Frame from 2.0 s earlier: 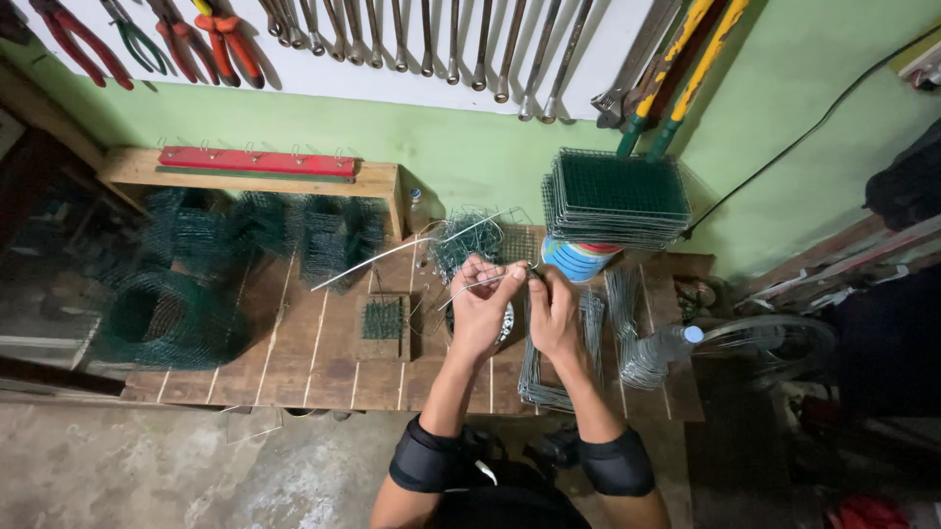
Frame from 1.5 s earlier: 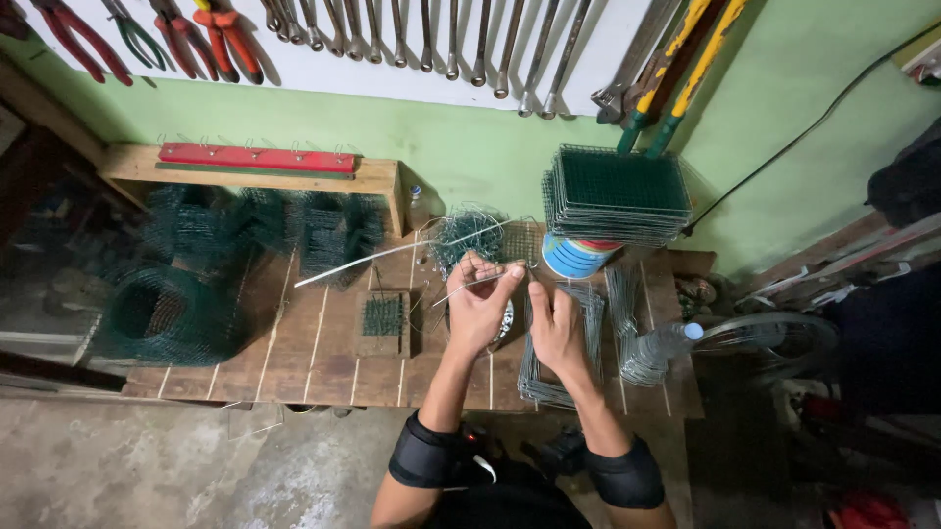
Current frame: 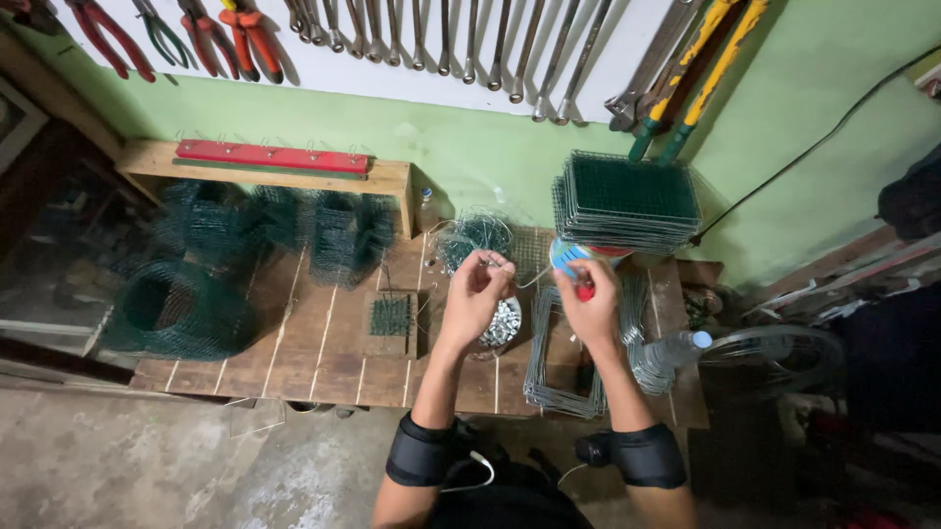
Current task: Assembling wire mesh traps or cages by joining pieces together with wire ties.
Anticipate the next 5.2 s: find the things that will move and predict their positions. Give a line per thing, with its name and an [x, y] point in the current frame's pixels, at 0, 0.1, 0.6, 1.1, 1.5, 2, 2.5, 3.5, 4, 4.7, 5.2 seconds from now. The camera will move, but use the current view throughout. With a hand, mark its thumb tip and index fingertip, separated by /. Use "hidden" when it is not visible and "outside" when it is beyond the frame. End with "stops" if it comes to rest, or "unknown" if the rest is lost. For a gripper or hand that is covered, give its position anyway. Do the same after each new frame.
bent wire frame with green mesh panel: [518, 264] [513, 263] [466, 249] [438, 217] [412, 223] [404, 219] [394, 217] [380, 216] [387, 219] [376, 220] [386, 223]
red-handled needle-nose pliers: [587, 285] [593, 268] [534, 253] [500, 257] [466, 271] [456, 276] [452, 272] [440, 267] [444, 267] [441, 268] [454, 267]
left hand: [509, 268]/[504, 269] [504, 268]/[504, 271] [439, 227]/[438, 217] [450, 258]/[416, 201] [426, 260]/[415, 226] [421, 258]/[410, 223] [414, 255]/[397, 221] [391, 246]/[340, 227] [399, 250]/[389, 223] [398, 253]/[383, 232] [392, 249]/[390, 230]
right hand: [559, 272]/[571, 266] [572, 257]/[570, 264] [509, 245]/[505, 260] [487, 240]/[480, 247] [457, 252]/[449, 257] [449, 256]/[440, 253] [442, 250]/[432, 252] [429, 246]/[419, 248] [432, 248]/[422, 253] [427, 251]/[414, 254] [443, 247]/[430, 256]

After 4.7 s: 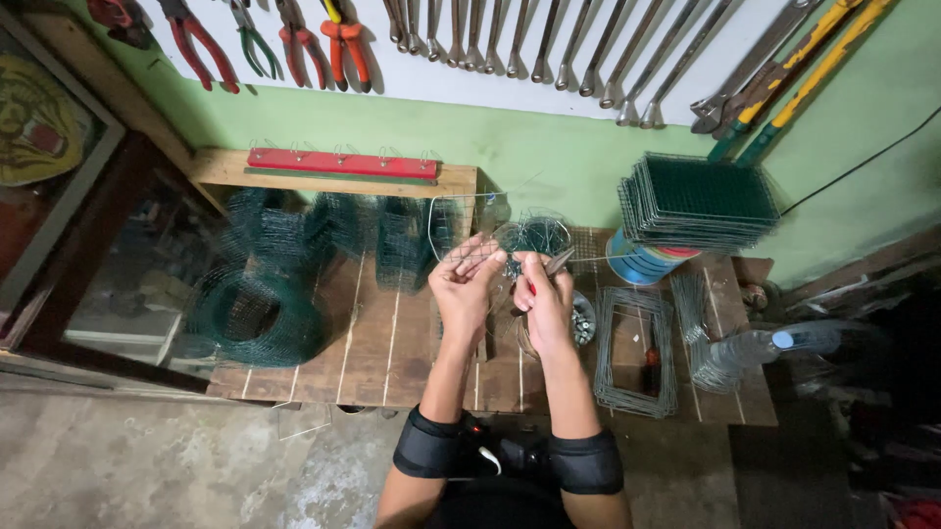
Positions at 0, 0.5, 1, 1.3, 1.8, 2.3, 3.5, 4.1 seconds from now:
bent wire frame with green mesh panel: [479, 225] [490, 227] [499, 220] [499, 220] [496, 226] [482, 221] [491, 225] [499, 231]
red-handled needle-nose pliers: [545, 273] [559, 273] [563, 273] [564, 274] [563, 274] [551, 273] [564, 285] [560, 274]
left hand: [500, 258]/[483, 236] [499, 253]/[491, 235] [506, 253]/[505, 239] [512, 257]/[505, 243] [508, 252]/[508, 251] [486, 245]/[487, 240] [504, 247]/[499, 247] [513, 253]/[508, 251]
right hand: [533, 257]/[516, 259] [549, 253]/[532, 260] [553, 255]/[534, 260] [554, 255]/[537, 261] [552, 255]/[534, 264] [535, 256]/[515, 258] [545, 269]/[527, 268] [540, 262]/[532, 264]

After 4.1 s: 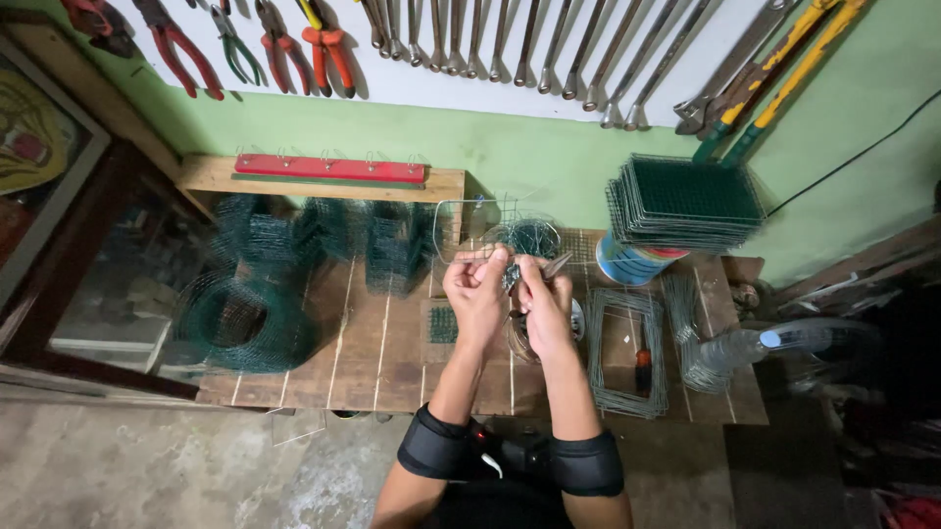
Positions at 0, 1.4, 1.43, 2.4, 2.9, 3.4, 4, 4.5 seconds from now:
bent wire frame with green mesh panel: [484, 232] [488, 233] [488, 233] [515, 228] [562, 237] [598, 268] [587, 255] [600, 258]
red-handled needle-nose pliers: [545, 273] [550, 273] [550, 273] [583, 279] [626, 286] [662, 292] [624, 308] [629, 301]
left hand: [498, 254]/[494, 252] [511, 261]/[503, 251] [511, 261]/[502, 250] [539, 256]/[529, 254] [590, 267]/[578, 263] [624, 287]/[612, 289] [607, 274]/[595, 280] [622, 280]/[600, 289]
right hand: [526, 262]/[518, 265] [531, 257]/[521, 258] [530, 257]/[521, 258] [554, 264]/[551, 259] [597, 272]/[602, 264] [631, 283]/[634, 285] [636, 289]/[615, 298] [631, 288]/[615, 318]

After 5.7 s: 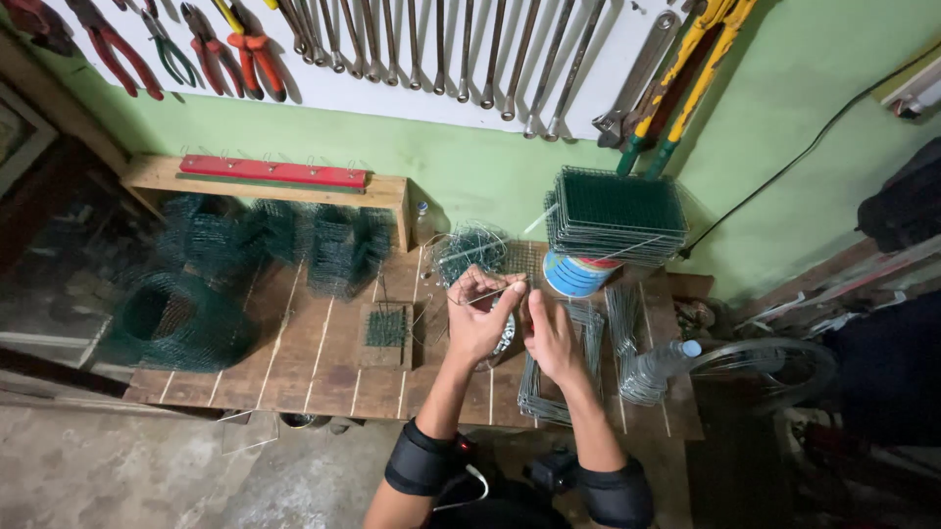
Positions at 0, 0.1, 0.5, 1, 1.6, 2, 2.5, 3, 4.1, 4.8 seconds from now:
bent wire frame with green mesh panel: [504, 264] [504, 265] [507, 269] [499, 261] [502, 262] [508, 261] [492, 259] [510, 259] [511, 254] [519, 249]
red-handled needle-nose pliers: [534, 298] [533, 299] [534, 298] [536, 301] [551, 293] [554, 288] [545, 294] [543, 293] [563, 273] [569, 276]
left hand: [518, 287]/[501, 292] [518, 286]/[502, 292] [518, 288]/[502, 294] [511, 288]/[496, 286] [513, 296]/[497, 293] [521, 295]/[507, 295] [520, 289]/[499, 292] [526, 285]/[504, 283] [519, 281]/[509, 278] [535, 283]/[520, 282]
right hand: [539, 294]/[530, 324] [538, 291]/[529, 317] [542, 290]/[535, 326] [532, 297]/[530, 302] [529, 297]/[542, 280] [531, 297]/[550, 283] [532, 289]/[529, 286] [540, 290]/[531, 295] [538, 295]/[553, 262] [541, 289]/[561, 272]

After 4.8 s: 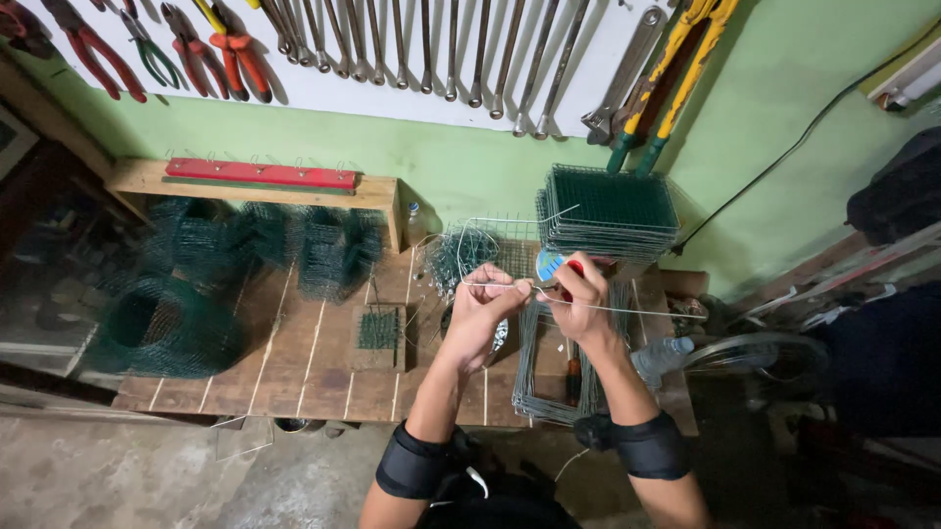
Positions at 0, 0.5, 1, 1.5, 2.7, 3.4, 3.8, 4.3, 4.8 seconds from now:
bent wire frame with green mesh panel: [507, 253] [500, 254] [509, 236] [530, 244] [517, 242] [505, 239] [503, 236] [504, 237] [521, 256]
red-handled needle-nose pliers: [559, 279] [552, 290] [575, 284] [599, 286] [594, 282] [532, 287] stops
left hand: [524, 287]/[509, 285] [523, 291]/[506, 289] [529, 273]/[507, 239] [499, 283]/[491, 235] [494, 266]/[493, 249] [497, 273]/[490, 270] [496, 273]/[485, 272] [499, 273]/[486, 276] [498, 277]/[487, 281]
right hand: [530, 293]/[551, 274] [533, 293]/[552, 283] [552, 266]/[548, 276] [580, 266]/[572, 275] [572, 270]/[555, 281] [520, 283]/[538, 299] [517, 284]/[533, 297] [518, 284]/[531, 301] [518, 283]/[525, 302]

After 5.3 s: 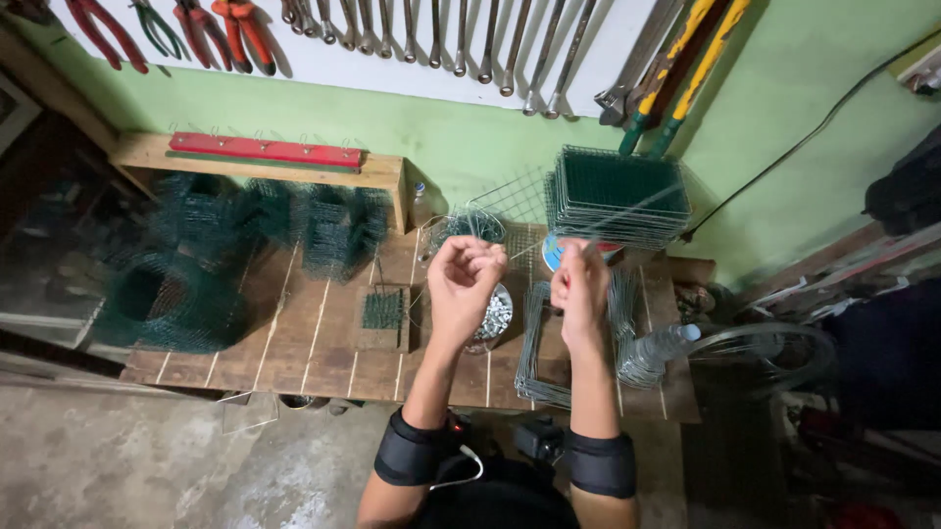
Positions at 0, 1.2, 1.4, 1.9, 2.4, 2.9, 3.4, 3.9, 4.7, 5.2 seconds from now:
bent wire frame with green mesh panel: [519, 220] [455, 203] [441, 204] [423, 210] [417, 203] [410, 203] [408, 217] [399, 209] [404, 216] [397, 214]
red-handled needle-nose pliers: [585, 259] [500, 263] [484, 267] [469, 271] [476, 263] [431, 253] [431, 256] [428, 246] [429, 250] [424, 252]
left hand: [499, 258]/[486, 248] [448, 242]/[438, 204] [436, 248]/[424, 208] [418, 237]/[407, 213] [411, 239]/[407, 206] [412, 241]/[406, 220] [404, 244]/[405, 231] [401, 251]/[399, 229] [404, 256]/[404, 234] [401, 249]/[397, 234]
right hand: [573, 246]/[559, 250] [492, 237]/[483, 251] [477, 240]/[470, 253] [451, 250]/[441, 264] [455, 246]/[443, 250] [430, 252]/[423, 253] [429, 254]/[427, 273] [410, 244]/[429, 236] [408, 252]/[432, 241] [415, 249]/[424, 249]

